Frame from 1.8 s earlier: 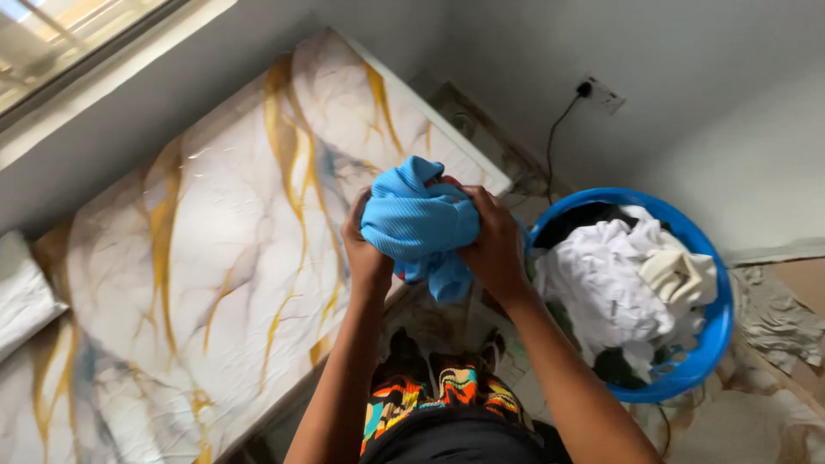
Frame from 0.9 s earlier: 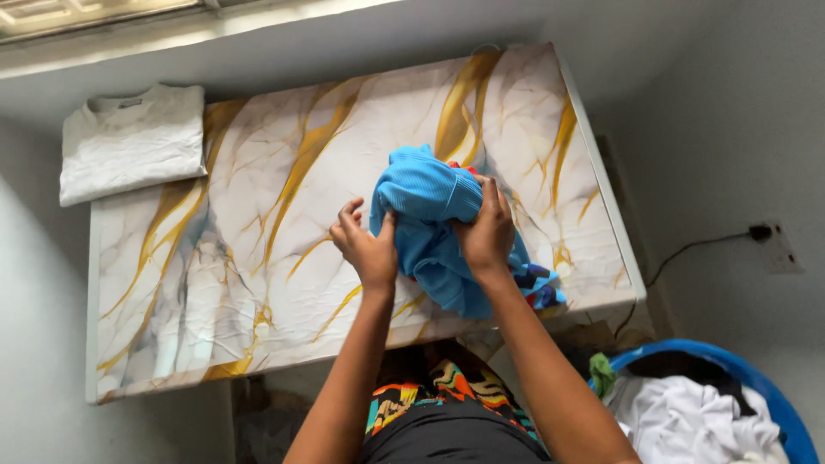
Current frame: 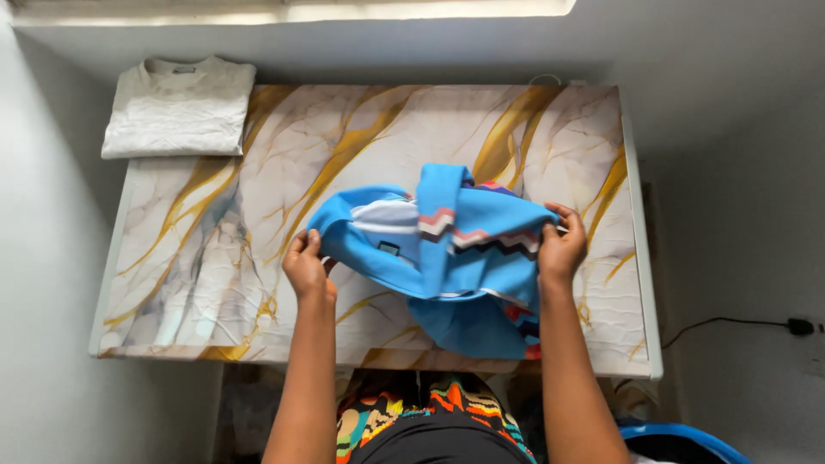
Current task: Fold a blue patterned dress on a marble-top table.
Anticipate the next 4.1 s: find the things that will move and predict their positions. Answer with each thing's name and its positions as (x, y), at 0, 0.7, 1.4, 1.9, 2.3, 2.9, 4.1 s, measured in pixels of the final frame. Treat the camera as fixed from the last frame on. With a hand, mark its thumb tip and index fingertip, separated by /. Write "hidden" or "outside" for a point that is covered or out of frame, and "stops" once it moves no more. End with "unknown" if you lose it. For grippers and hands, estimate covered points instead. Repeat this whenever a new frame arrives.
blue dress with zigzag stripes: (438, 255) (419, 250) (433, 251) (420, 257) (420, 238) (418, 224) (410, 240)
left hand: (314, 230)/(316, 229) (387, 248)/(338, 201) (325, 247)/(323, 235) (384, 308)/(376, 226) (356, 256)/(359, 206) (332, 222)/(327, 208) (315, 224)/(326, 215)
right hand: (545, 222)/(549, 204) (431, 251)/(467, 218) (541, 243)/(550, 233) (494, 280)/(491, 224) (499, 240)/(490, 219) (516, 211)/(516, 206) (529, 223)/(534, 212)

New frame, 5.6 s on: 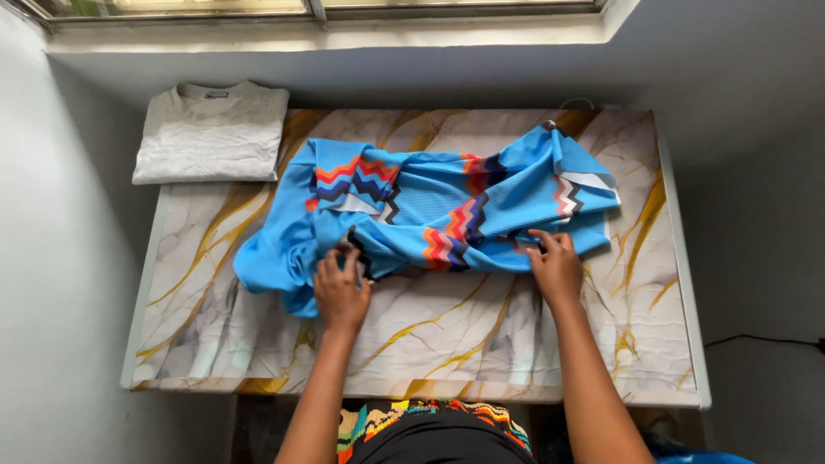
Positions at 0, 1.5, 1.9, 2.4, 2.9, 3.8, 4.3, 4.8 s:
blue dress with zigzag stripes: (432, 217) (431, 231) (438, 254) (437, 250) (429, 244) (420, 234) (425, 229) (434, 226)
left hand: (366, 280)/(354, 252) (329, 271)/(343, 264) (337, 294)/(327, 303) (358, 237)/(337, 209) (334, 230)/(304, 212) (323, 125)/(325, 118) (357, 142)/(345, 118) (371, 237)/(357, 211)
right hand: (530, 250)/(532, 232) (572, 296)/(573, 289) (571, 313)/(572, 338) (539, 261)/(570, 243) (557, 243)/(586, 233) (592, 148)/(596, 146) (594, 144)/(604, 129) (548, 234)/(562, 211)

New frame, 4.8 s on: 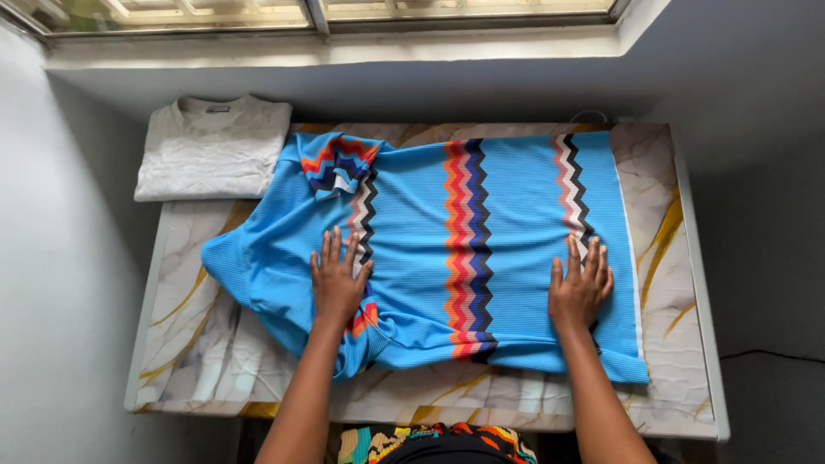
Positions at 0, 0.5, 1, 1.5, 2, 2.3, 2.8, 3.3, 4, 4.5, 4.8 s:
left hand: (370, 262)/(355, 235) (428, 344)/(417, 315) (368, 341)/(367, 322) (349, 342)/(345, 326) (331, 276)/(330, 261) (345, 260)/(343, 234) (400, 309)/(399, 292) (380, 299)/(378, 284) (239, 331)/(219, 339) (252, 319)/(255, 323) (249, 313)/(251, 317)
right hand: (556, 260)/(570, 237) (532, 302)/(541, 281) (529, 334)/(537, 307) (621, 368)/(621, 356) (629, 308)/(629, 294) (617, 280)/(628, 285) (628, 270)/(634, 272) (636, 294)/(642, 293) (637, 293)/(641, 287) (631, 287)/(637, 281) (632, 286)/(635, 285)

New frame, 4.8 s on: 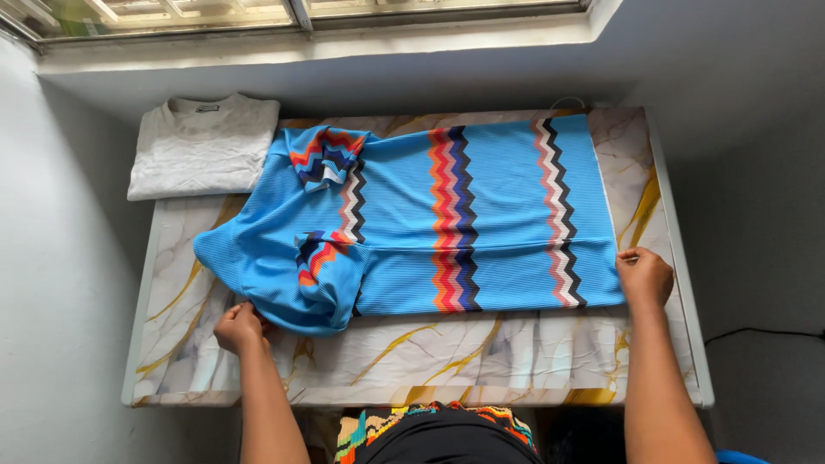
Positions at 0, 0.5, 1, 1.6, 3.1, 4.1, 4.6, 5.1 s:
blue dress with zigzag stripes: (420, 226) (421, 228) (422, 233) (418, 235) (410, 214) (408, 224) (408, 240) (411, 248)
left hand: (246, 299)/(248, 303) (254, 292)/(252, 299) (227, 307)/(228, 312) (336, 264)/(310, 253) (370, 144)/(362, 123) (339, 164)/(339, 152) (341, 224)/(347, 219) (351, 244)/(356, 237)
right hand: (617, 259)/(620, 257) (614, 267)/(622, 260) (628, 268)/(633, 264) (560, 255)/(570, 242) (549, 149)/(551, 129) (587, 165)/(580, 157) (595, 219)/(585, 212) (597, 236)/(591, 227)

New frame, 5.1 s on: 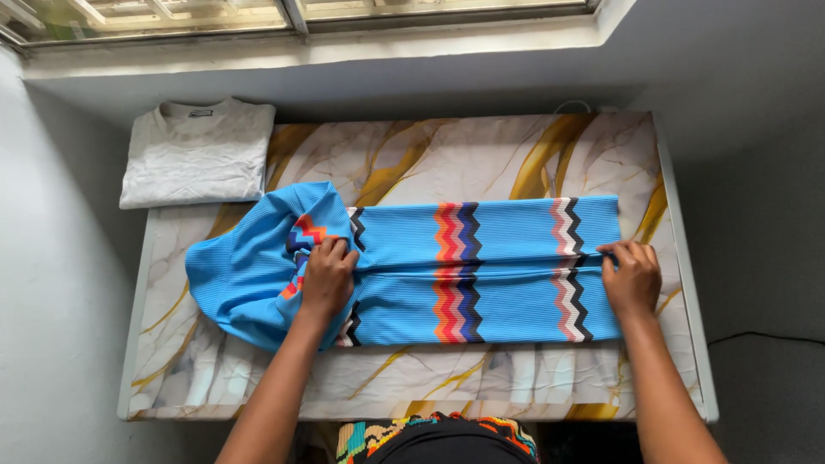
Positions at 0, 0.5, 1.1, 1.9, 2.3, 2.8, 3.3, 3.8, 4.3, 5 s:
blue dress with zigzag stripes: (410, 271) (412, 269) (417, 247) (427, 228) (426, 225) (427, 224) (431, 227) (435, 232) (470, 268) (466, 271)
left hand: (347, 266)/(353, 258) (363, 257)/(353, 249) (417, 240)/(400, 204) (397, 238)/(408, 224) (398, 226)/(405, 223) (413, 231)/(419, 219) (444, 299)/(439, 257) (391, 284)/(404, 262) (425, 344)/(442, 314) (439, 325)/(427, 296)
right hand: (607, 259)/(601, 250) (625, 260)/(609, 255) (551, 229)/(566, 199) (617, 237)/(622, 231) (623, 232)/(632, 232) (613, 230)/(626, 217) (570, 252)/(582, 227) (548, 276)/(562, 242) (590, 311)/(604, 283) (444, 285)/(455, 258)

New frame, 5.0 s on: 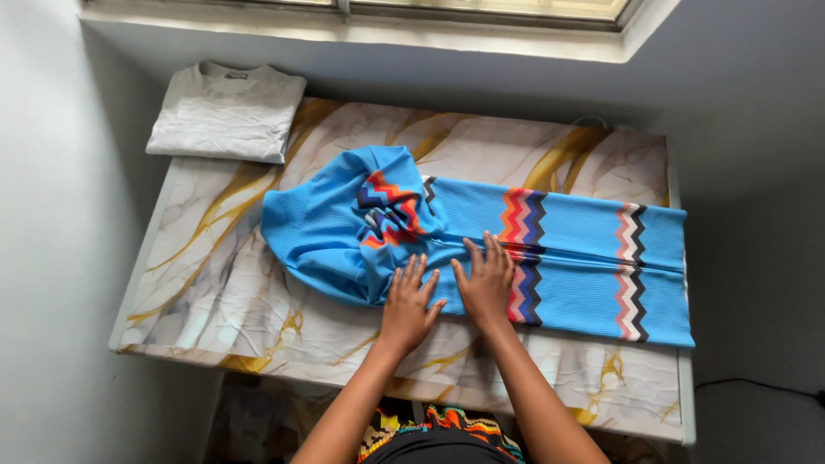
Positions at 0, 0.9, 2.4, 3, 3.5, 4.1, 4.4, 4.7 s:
blue dress with zigzag stripes: (477, 251) (450, 239) (468, 251) (466, 250) (478, 245) (465, 243) (467, 246) (467, 250)
left hand: (444, 300)/(436, 270) (349, 236)/(351, 211) (354, 296)/(353, 270) (333, 166)/(340, 179) (337, 151)/(335, 155) (357, 218)/(339, 199) (375, 255)/(342, 221) (364, 259)/(343, 224)
right hand: (453, 262)/(468, 239) (379, 266)/(370, 245) (435, 288)/(417, 278) (469, 203)/(464, 187) (473, 184)/(480, 181) (423, 236)/(444, 228) (434, 245)/(450, 232) (435, 262)/(452, 241)

